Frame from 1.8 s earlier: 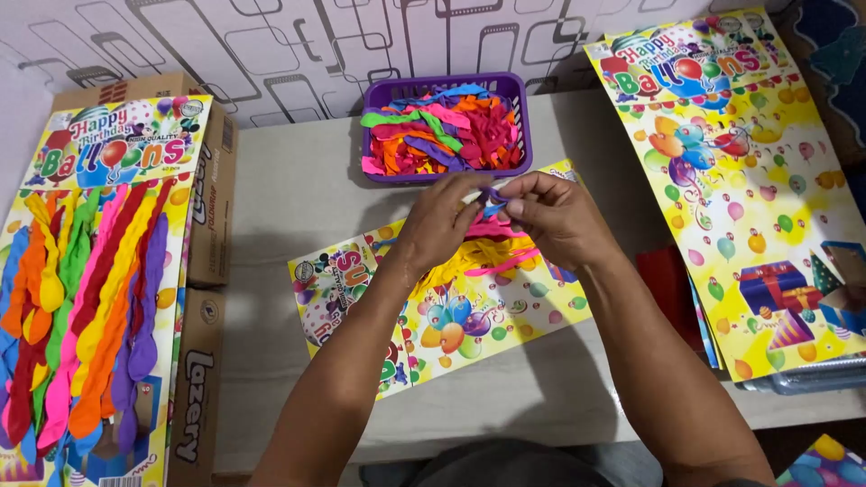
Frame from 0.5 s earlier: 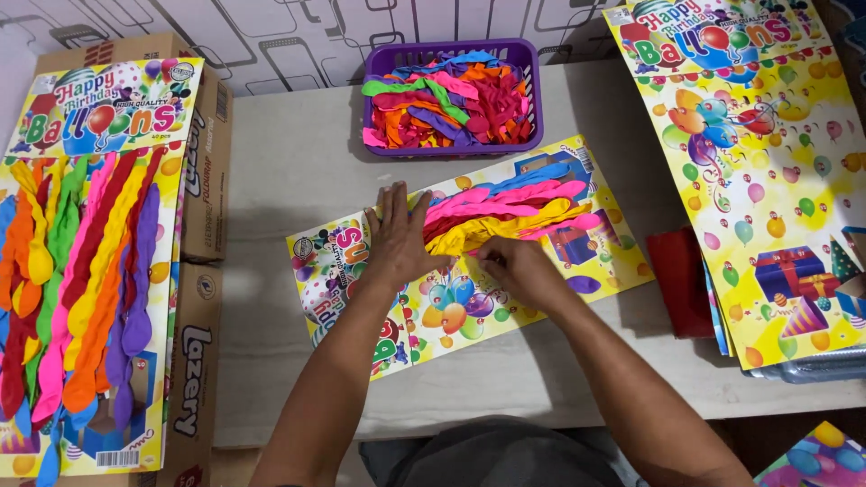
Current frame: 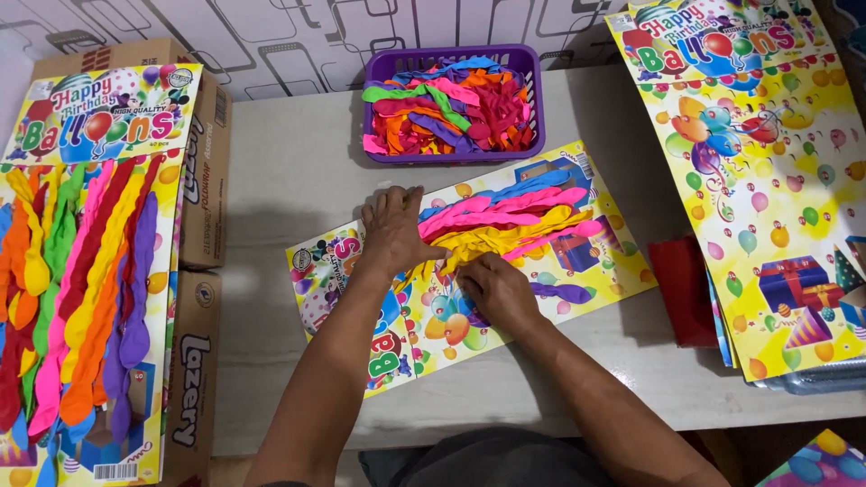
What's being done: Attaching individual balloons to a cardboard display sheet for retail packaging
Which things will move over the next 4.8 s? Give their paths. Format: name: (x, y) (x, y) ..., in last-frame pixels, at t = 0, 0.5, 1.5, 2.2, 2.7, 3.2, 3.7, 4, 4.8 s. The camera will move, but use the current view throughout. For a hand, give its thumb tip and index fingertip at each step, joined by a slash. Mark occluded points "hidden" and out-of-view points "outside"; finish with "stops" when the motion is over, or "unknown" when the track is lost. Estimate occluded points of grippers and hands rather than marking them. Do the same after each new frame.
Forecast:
purple spiral balloon: (544, 289) (543, 288) (542, 289) (540, 289) (537, 287) (540, 288) (518, 270) (512, 257) (515, 262)
left hand: (447, 249)/(422, 190) (420, 205)/(418, 206) (418, 195)/(418, 204) (418, 195)/(415, 203) (415, 195)/(416, 202) (430, 191)/(426, 185) (452, 279)/(434, 231) (450, 276)/(431, 231) (437, 205)/(426, 172)
right hand: (462, 279)/(460, 275) (461, 282)/(460, 282) (458, 280)/(461, 273) (461, 282)/(458, 279) (458, 287)/(458, 282) (464, 278)/(459, 271) (486, 274)/(472, 259) (557, 258)/(539, 248) (485, 155)/(460, 150)

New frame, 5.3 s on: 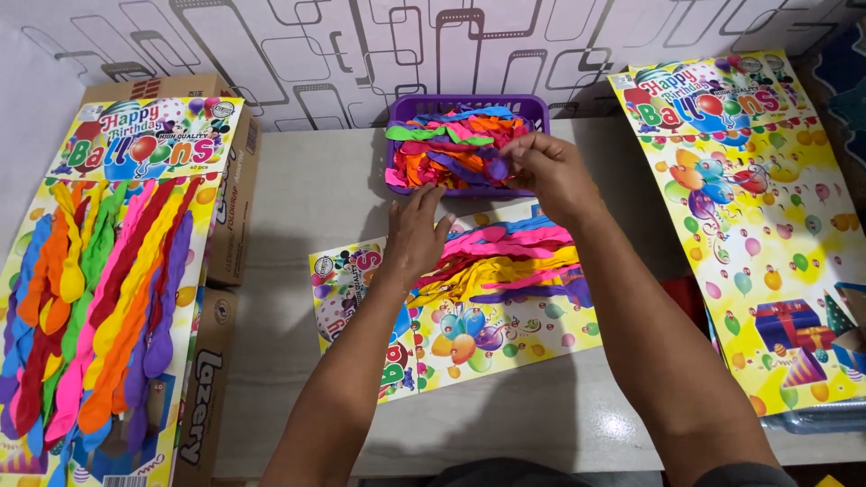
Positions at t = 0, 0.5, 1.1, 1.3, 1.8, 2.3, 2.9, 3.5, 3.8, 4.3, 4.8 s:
purple spiral balloon: (497, 168) (496, 194) (511, 293) (516, 307) (520, 302) (527, 302) (527, 299) (522, 302) (507, 303) stops
left hand: (450, 216)/(444, 188) (498, 207)/(498, 207) (449, 302)/(457, 296) (464, 322)/(466, 312) (461, 322)/(458, 309) (424, 309)/(431, 295) (379, 308)/(377, 297) (317, 293)/(306, 292) (326, 306)/(303, 282) stops
right hand: (516, 152)/(500, 148) (508, 187)/(504, 175) (577, 285)/(567, 278) (553, 296)/(544, 281) (464, 332)/(459, 318) (479, 318)/(473, 313) (462, 314)/(458, 309) (455, 317)/(450, 313) (429, 311)/(422, 307) stops

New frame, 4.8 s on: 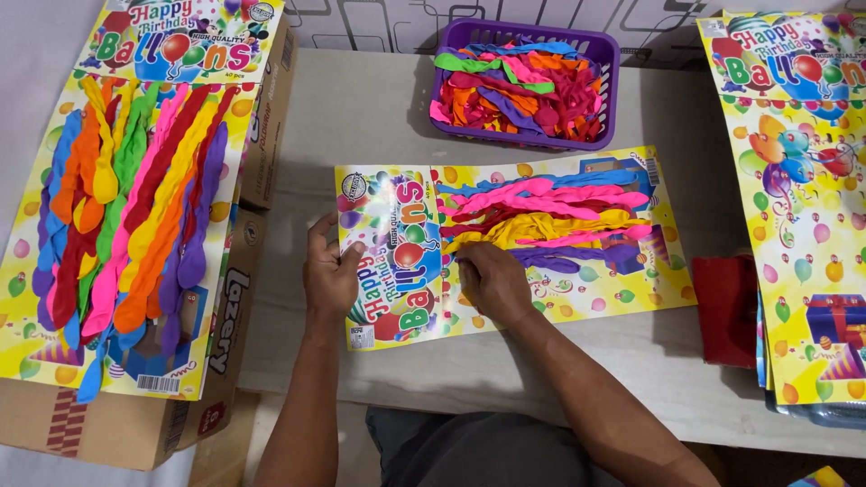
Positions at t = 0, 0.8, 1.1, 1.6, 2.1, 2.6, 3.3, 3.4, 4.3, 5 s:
purple spiral balloon: (545, 261) (544, 261) (544, 260) (518, 262) (513, 253) (524, 255) (524, 255) (524, 255) (524, 255) hidden
purple spiral balloon: (507, 108) (507, 108) (507, 108) (507, 108) (507, 108) (507, 108) (511, 113) (512, 116) (508, 155) (510, 243)
left hand: (356, 245)/(338, 218) (356, 243)/(340, 214) (355, 243)/(337, 215) (347, 233)/(333, 206) (357, 228)/(330, 204) (476, 252)/(469, 210) (531, 169)/(513, 132) (537, 166)/(515, 133) (473, 140)/(507, 145) (488, 243)/(512, 234)
right hand: (461, 260)/(454, 255) (456, 258)/(457, 255) (457, 260)/(456, 255) (487, 267)/(485, 255) (534, 264)/(536, 246) (540, 245)/(551, 215) (571, 183)/(577, 154) (573, 183)/(577, 154) (564, 169)/(550, 166) (547, 204)/(527, 216)

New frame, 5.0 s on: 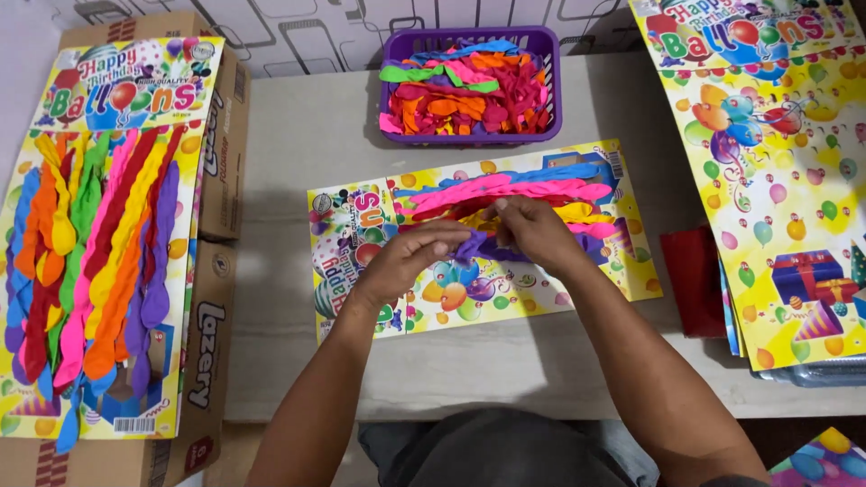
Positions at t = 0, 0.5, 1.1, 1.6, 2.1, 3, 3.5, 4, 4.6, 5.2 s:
yellow printed balloon display card: (483, 242) (483, 242) (483, 242) (483, 242) (483, 242) (464, 242) stops
purple spiral balloon: (472, 243) (472, 227) (476, 253) (477, 278) (505, 262) (510, 258) stops
left hand: (445, 246)/(468, 234) (435, 243)/(446, 237) (441, 259)/(450, 254) (448, 265)/(445, 250) (340, 241)/(323, 243) (317, 242)/(301, 232) (314, 241)/(301, 230) (308, 235)/(297, 225) stops
right hand: (500, 201)/(485, 214) (493, 220)/(488, 223) (516, 258)/(505, 250) (489, 283)/(485, 270) (453, 289)/(457, 286) (454, 270)/(455, 268) (456, 265)/(456, 262) stops

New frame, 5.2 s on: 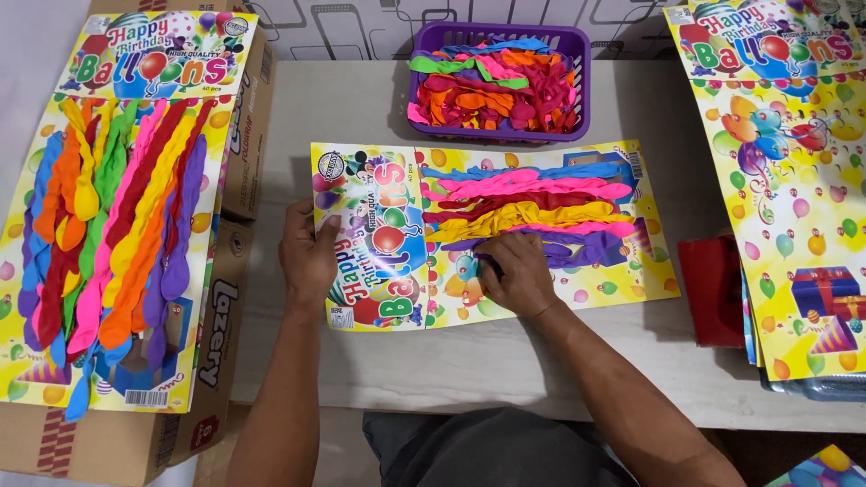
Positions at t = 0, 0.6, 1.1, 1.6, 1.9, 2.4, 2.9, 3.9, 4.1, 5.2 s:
purple spiral balloon: (536, 254) (524, 249) (527, 239) (530, 237) (536, 237) (553, 232) stops
left hand: (333, 217)/(322, 204) (335, 211)/(325, 201) (448, 250)/(442, 228) (491, 253)/(483, 242) (484, 243)/(474, 233) (473, 144)/(464, 123) (503, 129)/(492, 103) (511, 132)/(499, 109) (509, 128)/(498, 105) (563, 86)/(566, 74)
right hand: (483, 259)/(475, 252) (534, 251)/(531, 241) (554, 233)/(554, 225) (575, 242)/(567, 226) (590, 233)/(581, 209) (585, 97)/(576, 80) (574, 102)/(564, 67) (590, 92)/(574, 57) (582, 76)/(582, 53) (605, 18)/(601, 9)

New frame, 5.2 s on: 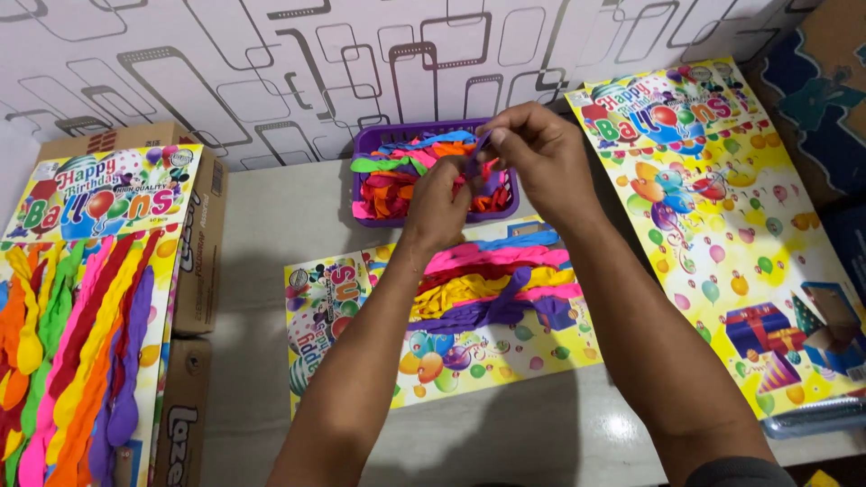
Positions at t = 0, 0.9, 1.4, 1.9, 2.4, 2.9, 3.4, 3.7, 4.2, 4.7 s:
purple spiral balloon: (479, 160) (497, 330) (509, 338) (511, 339) (505, 342) (499, 341) stops
left hand: (479, 179)/(480, 168) (455, 360)/(458, 352) (415, 352)/(407, 334) (311, 324)/(295, 324) (291, 319)/(281, 323) (295, 328)/(283, 315) stops
right hand: (493, 133)/(488, 126) (555, 315)/(554, 296) (453, 362)/(444, 354) (443, 365)/(439, 363) (426, 339)/(426, 339) (424, 342)/(420, 337) (422, 334)/(426, 329) (420, 344)/(418, 341) stops

